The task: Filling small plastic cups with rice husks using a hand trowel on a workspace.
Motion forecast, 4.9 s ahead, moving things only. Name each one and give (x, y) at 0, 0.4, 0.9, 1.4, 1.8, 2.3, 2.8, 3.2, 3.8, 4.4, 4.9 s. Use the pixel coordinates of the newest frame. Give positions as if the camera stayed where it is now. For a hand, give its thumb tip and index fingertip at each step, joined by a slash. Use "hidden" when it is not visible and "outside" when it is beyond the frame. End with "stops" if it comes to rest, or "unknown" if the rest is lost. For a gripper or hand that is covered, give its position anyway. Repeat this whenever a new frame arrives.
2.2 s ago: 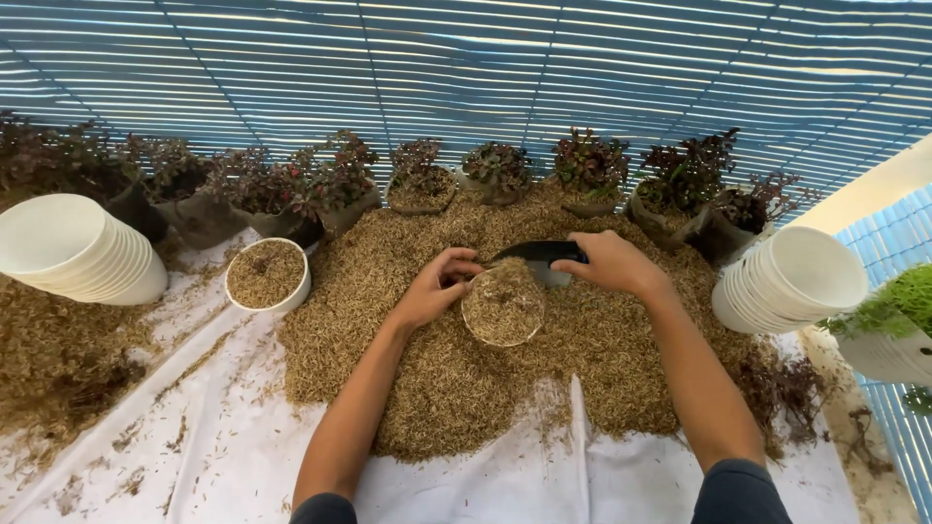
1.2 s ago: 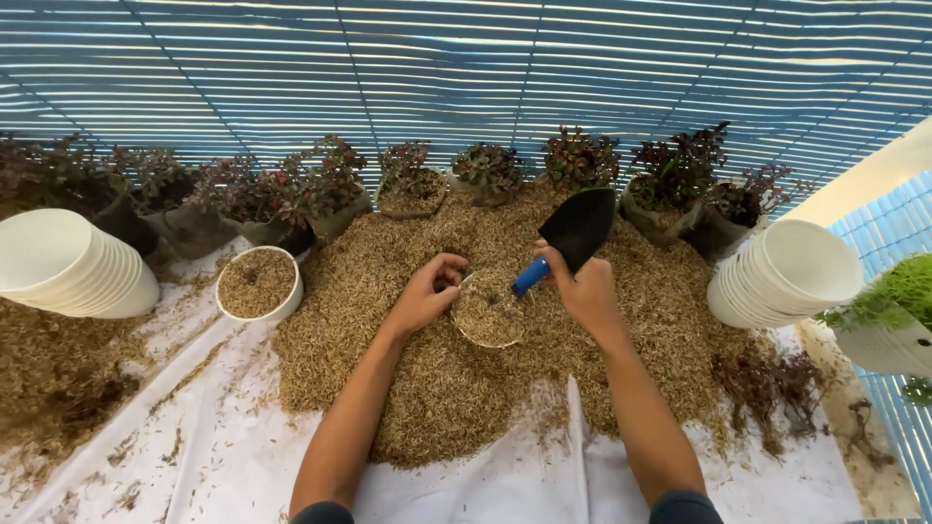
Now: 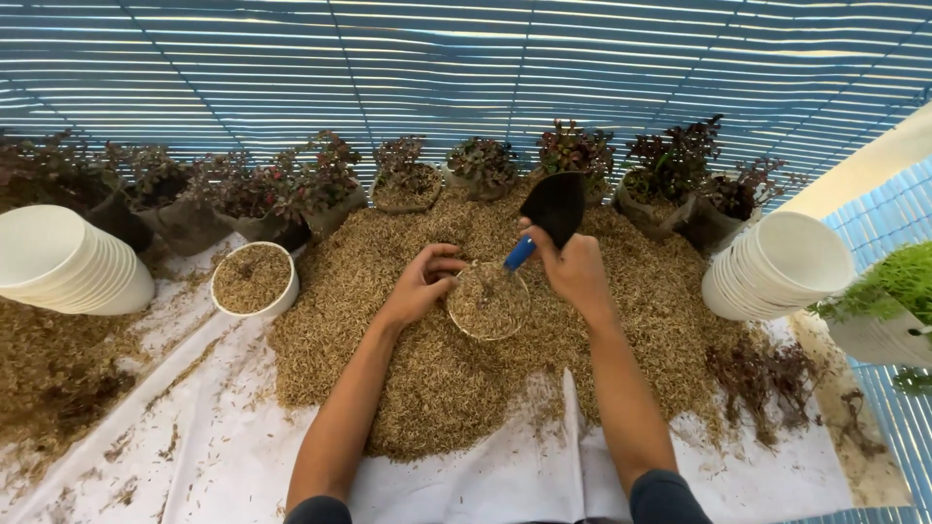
black hand trowel with blue handle: (546, 220) (538, 235) (552, 227) (563, 222) (546, 229) (551, 225) (573, 217) (558, 219) (559, 223) (563, 219) (556, 227)
right hand: (518, 225)/(530, 266) (520, 246)/(528, 270) (522, 235)/(527, 267) (519, 232)/(540, 270) (523, 239)/(528, 264) (526, 234)/(532, 269) (543, 221)/(529, 231) (536, 234)/(536, 263) (533, 231)/(530, 247) (532, 230)/(538, 259) (529, 240)/(537, 262)

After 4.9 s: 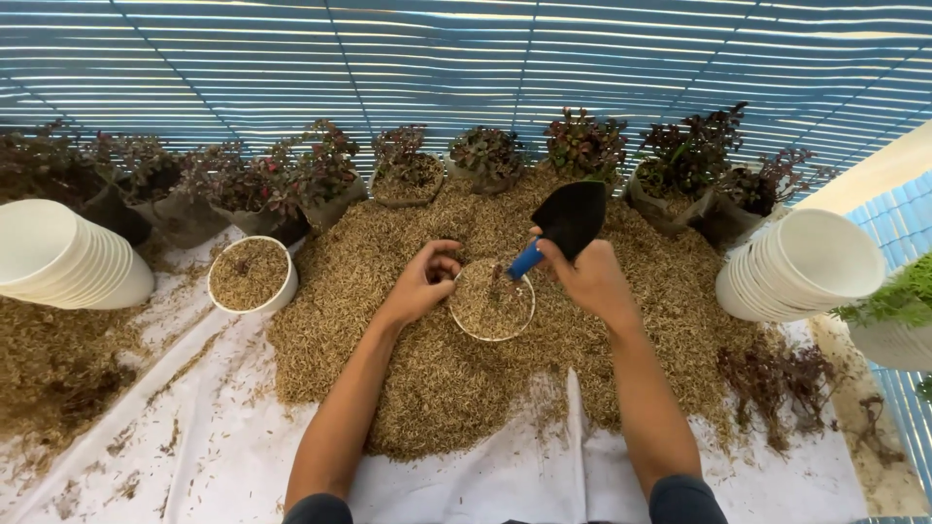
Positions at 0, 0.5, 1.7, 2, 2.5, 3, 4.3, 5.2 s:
black hand trowel with blue handle: (562, 227) (559, 235) (563, 233) (561, 233) (584, 226) (565, 228) (564, 230) (555, 233)
left hand: (452, 290)/(459, 247) (452, 288)/(457, 246) (451, 288)/(461, 248) (453, 285)/(459, 244) (450, 288)/(461, 251) (453, 286)/(460, 245) (453, 289)/(463, 246) (447, 288)/(462, 267)
right hand: (533, 242)/(541, 264) (529, 240)/(529, 254) (534, 246)/(544, 273) (538, 248)/(539, 262) (548, 228)/(537, 228) (538, 241)/(545, 265) (536, 251)/(548, 268) (525, 247)/(535, 272)

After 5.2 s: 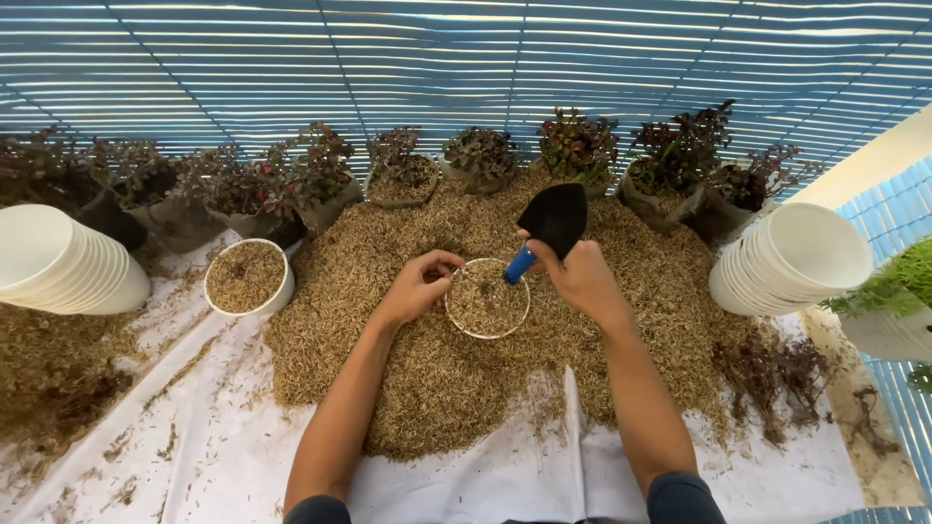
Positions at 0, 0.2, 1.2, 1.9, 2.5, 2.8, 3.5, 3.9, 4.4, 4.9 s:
black hand trowel with blue handle: (549, 229) (564, 220) (558, 223) (537, 235) (552, 218) (552, 227) (598, 243) (585, 263) (571, 253) (548, 249)
left hand: (444, 287)/(458, 266) (443, 281)/(457, 260) (450, 279)/(456, 264) (450, 279)/(455, 262) (446, 281)/(455, 270) (450, 279)/(457, 272) (474, 338)/(466, 259) (461, 329)/(460, 264) (444, 293)/(455, 263) (443, 293)/(454, 271)
right hand: (520, 243)/(530, 268) (528, 234)/(538, 263) (520, 228)/(553, 275) (517, 237)/(529, 258) (520, 232)/(525, 213) (528, 232)/(531, 263) (586, 249)/(623, 241) (560, 264)/(595, 279) (563, 251)/(589, 261) (553, 260)/(560, 238)

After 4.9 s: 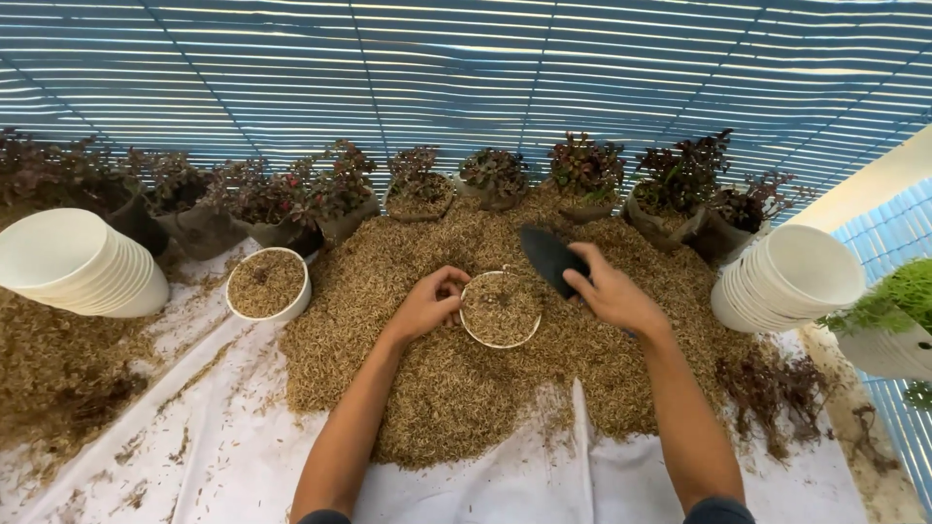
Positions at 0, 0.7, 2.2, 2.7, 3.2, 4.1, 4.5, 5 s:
black hand trowel with blue handle: (559, 263) (533, 284) (540, 273) (531, 272) (531, 282) (525, 277) (520, 276) (513, 275)
right hand: (565, 274)/(570, 253) (546, 285)/(541, 267) (550, 266)/(540, 250) (540, 268)/(530, 251) (539, 279)/(529, 261) (533, 274)/(524, 260) (531, 275)/(524, 261) (523, 273)/(516, 260)

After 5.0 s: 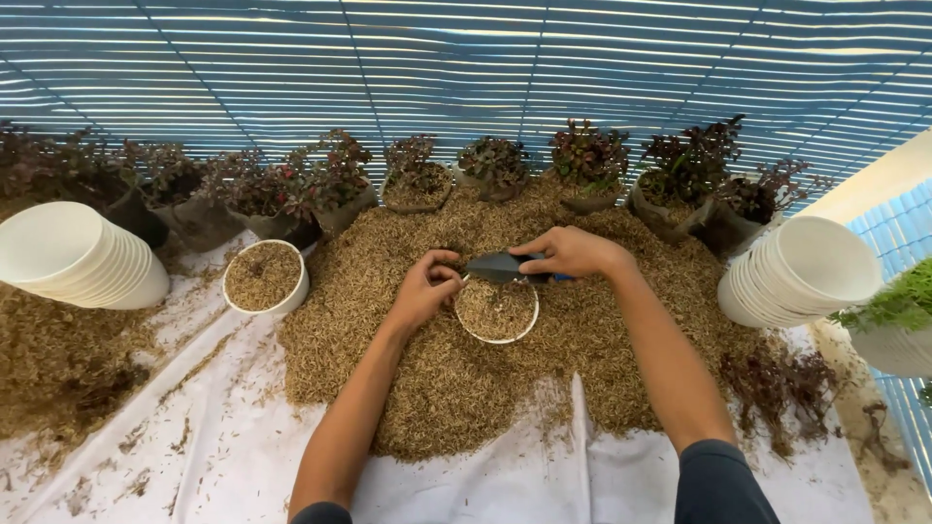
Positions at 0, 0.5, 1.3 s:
black hand trowel with blue handle: (511, 268) (541, 270) (529, 276)
left hand: (460, 286)/(458, 261) (452, 311)/(463, 273) (460, 287)/(455, 260)
right hand: (521, 266)/(514, 252) (550, 268)/(543, 252) (543, 275)/(539, 259)

